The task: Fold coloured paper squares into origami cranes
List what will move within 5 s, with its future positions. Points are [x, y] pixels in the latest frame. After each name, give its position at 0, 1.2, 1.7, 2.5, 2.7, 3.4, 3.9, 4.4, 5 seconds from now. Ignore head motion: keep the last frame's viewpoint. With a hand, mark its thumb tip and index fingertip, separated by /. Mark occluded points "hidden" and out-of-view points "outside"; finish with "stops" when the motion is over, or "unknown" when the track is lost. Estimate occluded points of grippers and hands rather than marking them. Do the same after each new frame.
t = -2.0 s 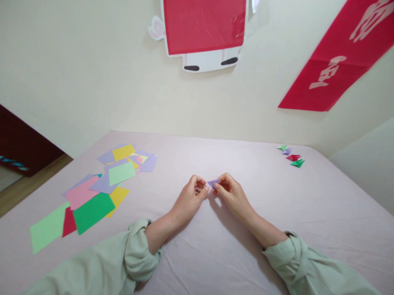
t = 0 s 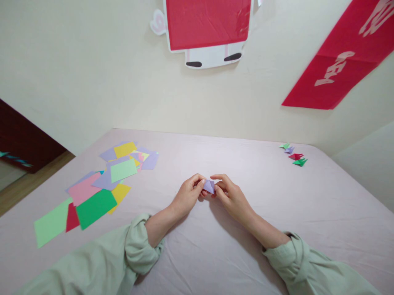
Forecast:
left hand: [208, 181]/[208, 185] [204, 187]/[207, 187] [208, 187]/[206, 188] [209, 190]/[211, 186] stops

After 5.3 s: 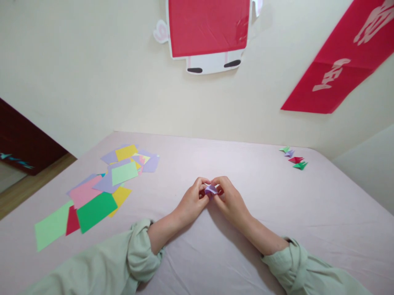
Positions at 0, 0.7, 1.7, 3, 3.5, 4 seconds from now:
left hand: [212, 195]/[213, 186] [212, 195]/[212, 189] [213, 194]/[212, 193] [209, 193]/[213, 192] [211, 187]/[210, 192] [212, 188]/[209, 192]

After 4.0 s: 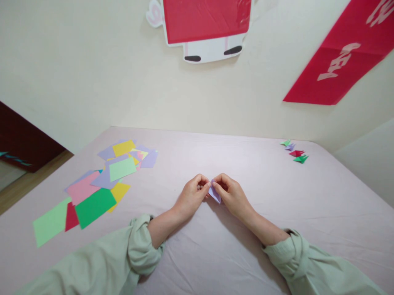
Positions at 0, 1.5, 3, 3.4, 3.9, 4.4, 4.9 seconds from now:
partly folded purple paper crane: [214, 192] [216, 189] [213, 189] [213, 189] [210, 191] [209, 187] [208, 183]
left hand: [212, 183]/[210, 187] [216, 185]/[210, 187] [214, 183]/[210, 189] [212, 182]/[209, 188] [209, 179]/[206, 188] [208, 176]/[206, 184] [214, 182]/[208, 187]

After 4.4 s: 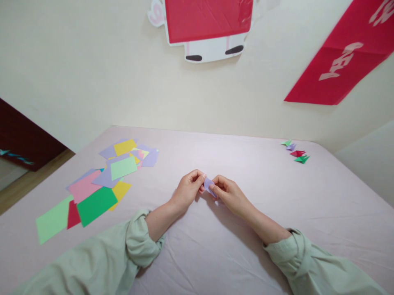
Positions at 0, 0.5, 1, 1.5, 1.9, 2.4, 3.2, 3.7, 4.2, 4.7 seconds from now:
left hand: [208, 175]/[206, 183] [214, 181]/[208, 186] [206, 174]/[202, 184] [203, 171]/[201, 181] [207, 173]/[204, 183] [213, 179]/[212, 184] [212, 182]/[213, 191] [212, 184]/[212, 194] [207, 178]/[203, 178] [208, 185]/[206, 180]
right hand: [209, 185]/[211, 190] [209, 184]/[214, 190] [208, 188]/[214, 194] [208, 191]/[215, 197] [208, 188]/[212, 188] [213, 186]/[215, 187] [213, 185]/[214, 182] [215, 184]/[214, 182] stops

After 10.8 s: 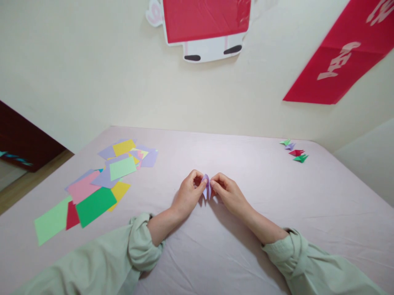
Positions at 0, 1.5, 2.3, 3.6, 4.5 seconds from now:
partly folded purple paper crane: [206, 186] [207, 189] [207, 188] [211, 179] [208, 182]
right hand: [210, 181]/[213, 189] [210, 182]/[212, 190] [212, 182]/[211, 188] [218, 182]/[214, 180] [214, 182]/[212, 179]

